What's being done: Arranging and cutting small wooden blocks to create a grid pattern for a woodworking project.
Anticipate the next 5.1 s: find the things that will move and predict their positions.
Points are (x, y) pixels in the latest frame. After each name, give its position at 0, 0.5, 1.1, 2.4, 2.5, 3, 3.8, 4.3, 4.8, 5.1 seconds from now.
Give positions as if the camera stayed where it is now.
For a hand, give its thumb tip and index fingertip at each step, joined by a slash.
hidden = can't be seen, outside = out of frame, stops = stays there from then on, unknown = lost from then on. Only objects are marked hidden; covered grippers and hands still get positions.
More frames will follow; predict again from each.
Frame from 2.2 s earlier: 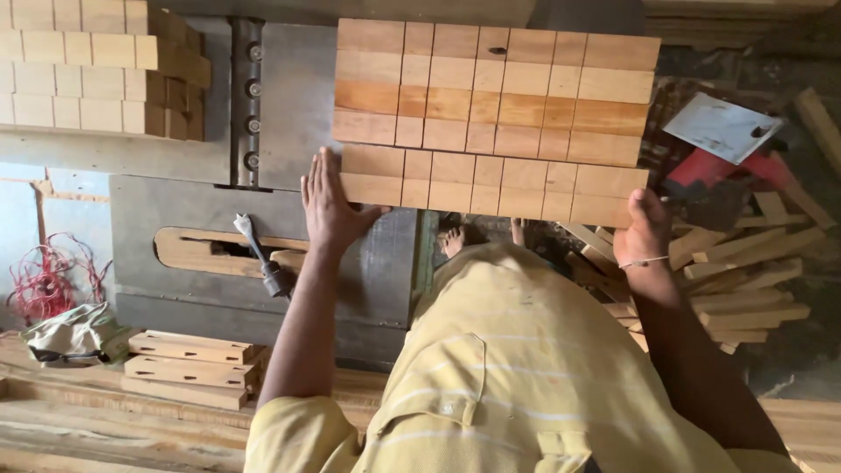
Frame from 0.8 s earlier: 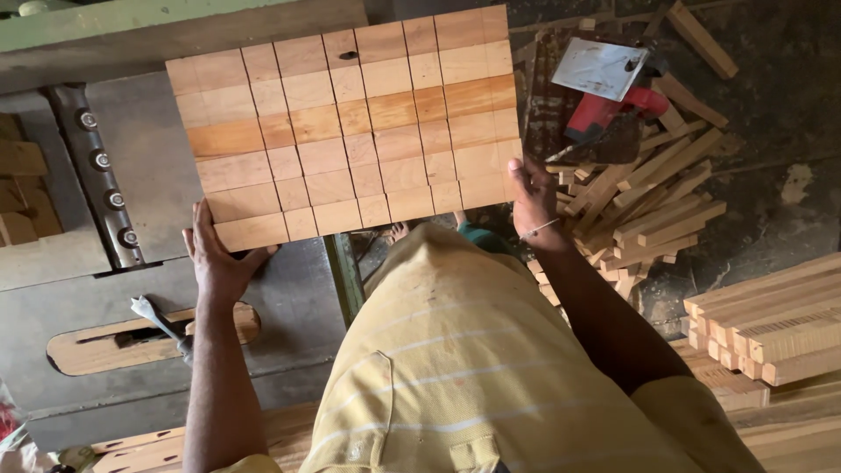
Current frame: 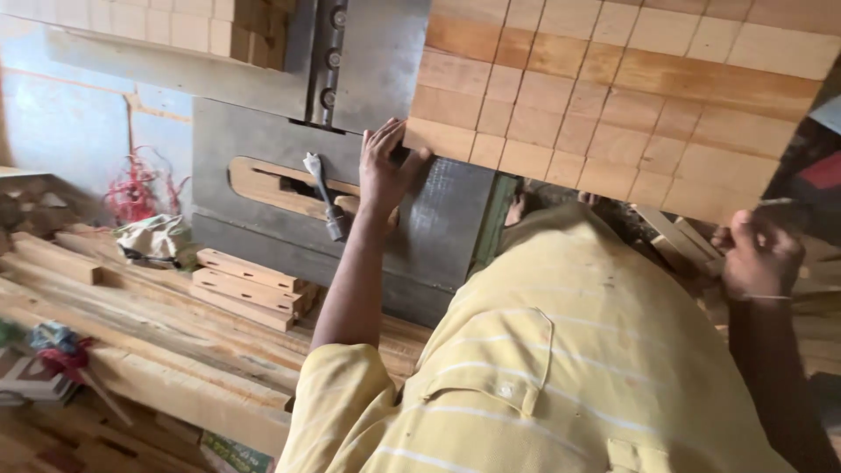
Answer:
single grooved wooden strip: (581, 173) (557, 169) (549, 168) (566, 164) (569, 161) (568, 166) (561, 186) (601, 150) stops
left hand: (426, 152)/(407, 125) (407, 141)/(391, 135) (404, 139)/(389, 129) (454, 143)/(408, 94) (516, 176)/(470, 102) (581, 164)/(558, 73) (602, 158)/(576, 71) (628, 181)/(621, 91) (635, 166)/(628, 81) (526, 149)/(504, 87)
right hand: (740, 217)/(732, 228) (709, 214)/(704, 226) (698, 208)/(695, 214) (692, 197)/(682, 213) (695, 194)/(688, 199) (697, 200)/(691, 213) (726, 205)/(744, 195) (751, 219)/(736, 216) outside outside

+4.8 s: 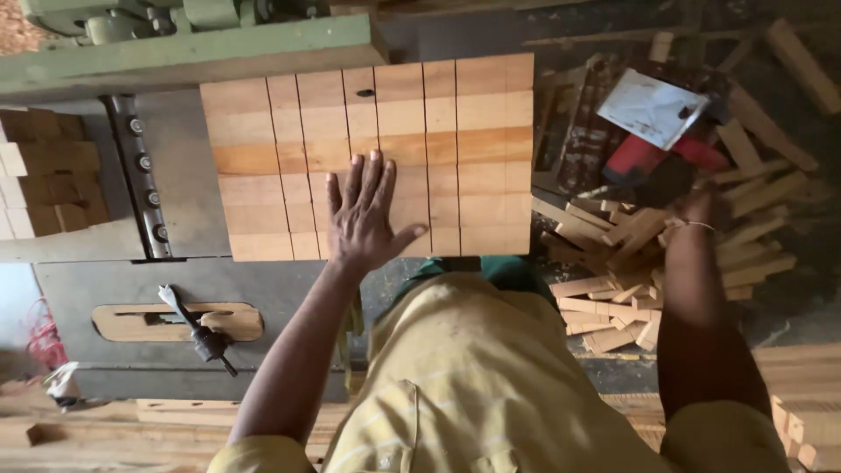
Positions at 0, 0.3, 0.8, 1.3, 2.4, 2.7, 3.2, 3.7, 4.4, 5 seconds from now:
drill chuck with spade bit: (197, 331) (197, 331) (196, 302) (566, 188) (583, 28) (560, 23) (371, 5) (379, 137) (207, 183) (186, 200)
left hand: (424, 228)/(387, 164) (347, 230)/(302, 188) (214, 305)/(194, 314) (491, 199)/(463, 132) (459, 144)/(410, 76) (461, 138)/(411, 64) (471, 119)/(422, 40) (338, 256)/(286, 226) (260, 181)/(185, 162) (446, 188)/(384, 120)
right hand: (709, 175)/(692, 180) (648, 170)/(649, 172) (663, 187)/(665, 188) (564, 194)/(559, 179) (563, 50)/(600, 16) (551, 37)/outside outside (354, 133)/(376, 132) (689, 141)/(690, 133) (692, 119)/(674, 123)

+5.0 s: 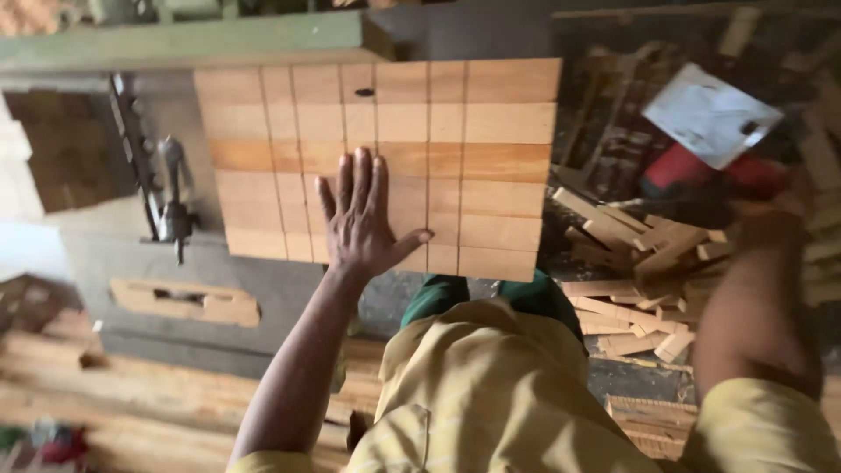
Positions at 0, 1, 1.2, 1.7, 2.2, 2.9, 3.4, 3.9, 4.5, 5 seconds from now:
red handheld circular saw: (712, 142) (605, 330) (569, 329) (567, 314) (564, 303) (562, 291) (560, 278) (557, 266) (564, 240) (560, 225)
left hand: (429, 233)/(369, 157) (421, 254)/(389, 164) (425, 251)/(388, 162) (430, 249)/(389, 162) (428, 241)/(388, 161) (427, 249)/(389, 162) (427, 246)/(386, 160) (425, 245)/(384, 161) (422, 251)/(376, 168) (420, 253)/(379, 168)
right hand: (713, 156)/(694, 156) (638, 397)/(649, 378) (577, 389)/(591, 367) (569, 373)/(584, 362) (568, 362)/(584, 344) (568, 355)/(581, 334) (572, 344)/(578, 330) (573, 331)/(573, 326) (577, 308)/(588, 285) (576, 296)/(589, 277)

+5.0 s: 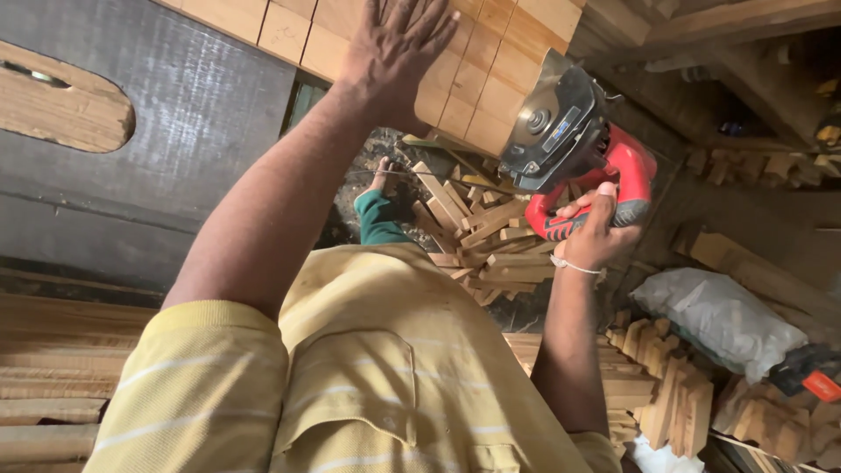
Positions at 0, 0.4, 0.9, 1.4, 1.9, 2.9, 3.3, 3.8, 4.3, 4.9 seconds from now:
red handheld circular saw: (581, 139) (584, 126) (589, 112) (597, 93) (609, 75) (625, 39) (624, 14) outside (546, 150) (513, 171)
left hand: (427, 139)/(453, 12) (424, 139)/(452, 13) (423, 136)/(453, 12) (427, 137)/(452, 12) (429, 135)/(454, 10) (430, 130)/(460, 5) (426, 130)/(456, 7) (422, 120)/outside (405, 117)/outside (379, 154)/(367, 52)
right hand: (606, 186)/(617, 173) (612, 172)/(613, 166) (619, 153)/(624, 141) (632, 130)/(632, 124) (645, 110)/(653, 94) (663, 72)/(650, 84) (674, 37)/(653, 58) outside (579, 168)/(567, 161) (546, 199)/(543, 190)

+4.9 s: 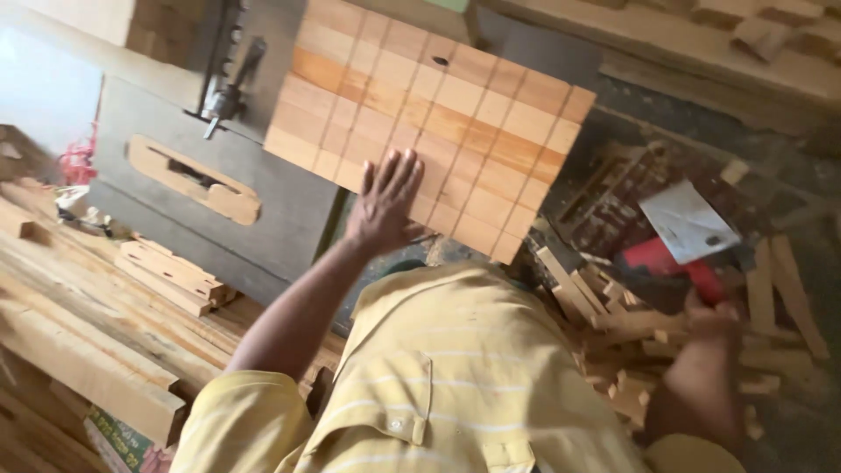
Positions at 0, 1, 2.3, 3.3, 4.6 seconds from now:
bunch of four grooved wooden strips: (434, 105) (434, 105) (434, 105) (434, 105) (409, 95)
single grooved wooden strip: (388, 194) (392, 162) (191, 185) (85, 179) (85, 179)
single grooved wooden strip: (401, 167) (401, 167) (401, 167) (307, 205) (143, 167)
red handheld circular saw: (681, 247) (633, 198) stops
left hand: (427, 239)/(420, 163) (380, 220)/(387, 201) (219, 181)/(198, 190) (295, 210)/(265, 191) (445, 168)/(413, 152)
right hand: (733, 291)/(730, 276) (593, 223)/(600, 214) (418, 240)/(458, 198) (449, 251)/(457, 214) (516, 124)/(539, 69)

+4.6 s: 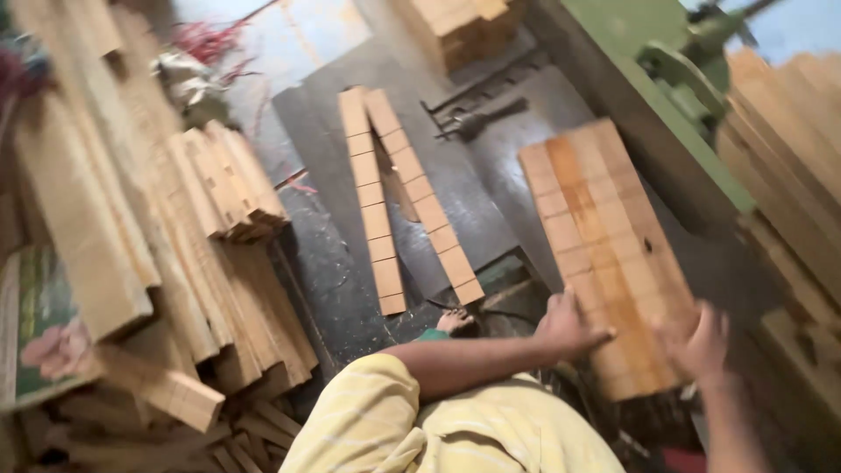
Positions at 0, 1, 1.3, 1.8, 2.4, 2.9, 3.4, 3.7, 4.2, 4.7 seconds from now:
bunch of four grooved wooden strips: (607, 256) (617, 310) (635, 351) (675, 289) (697, 285) (674, 312) (683, 318) (700, 310) (714, 313) (724, 301)
left hand: (612, 335)/(572, 294) (572, 356)/(547, 295) (576, 357)/(569, 300) (649, 256)/(638, 216) (576, 299)/(619, 227) (561, 314)/(616, 258) (530, 277)/(588, 208) (550, 257)/(614, 181) (555, 238)/(623, 166) (597, 228)/(629, 143)
right hand: (654, 327)/(696, 302) (617, 382)/(599, 380) (595, 413)/(589, 399) (588, 301)/(575, 289) (548, 283)/(536, 289) (744, 397)/(793, 386) (766, 432)/(796, 418) (759, 434)/(791, 424) (835, 472)/(818, 433) outside/(815, 418)

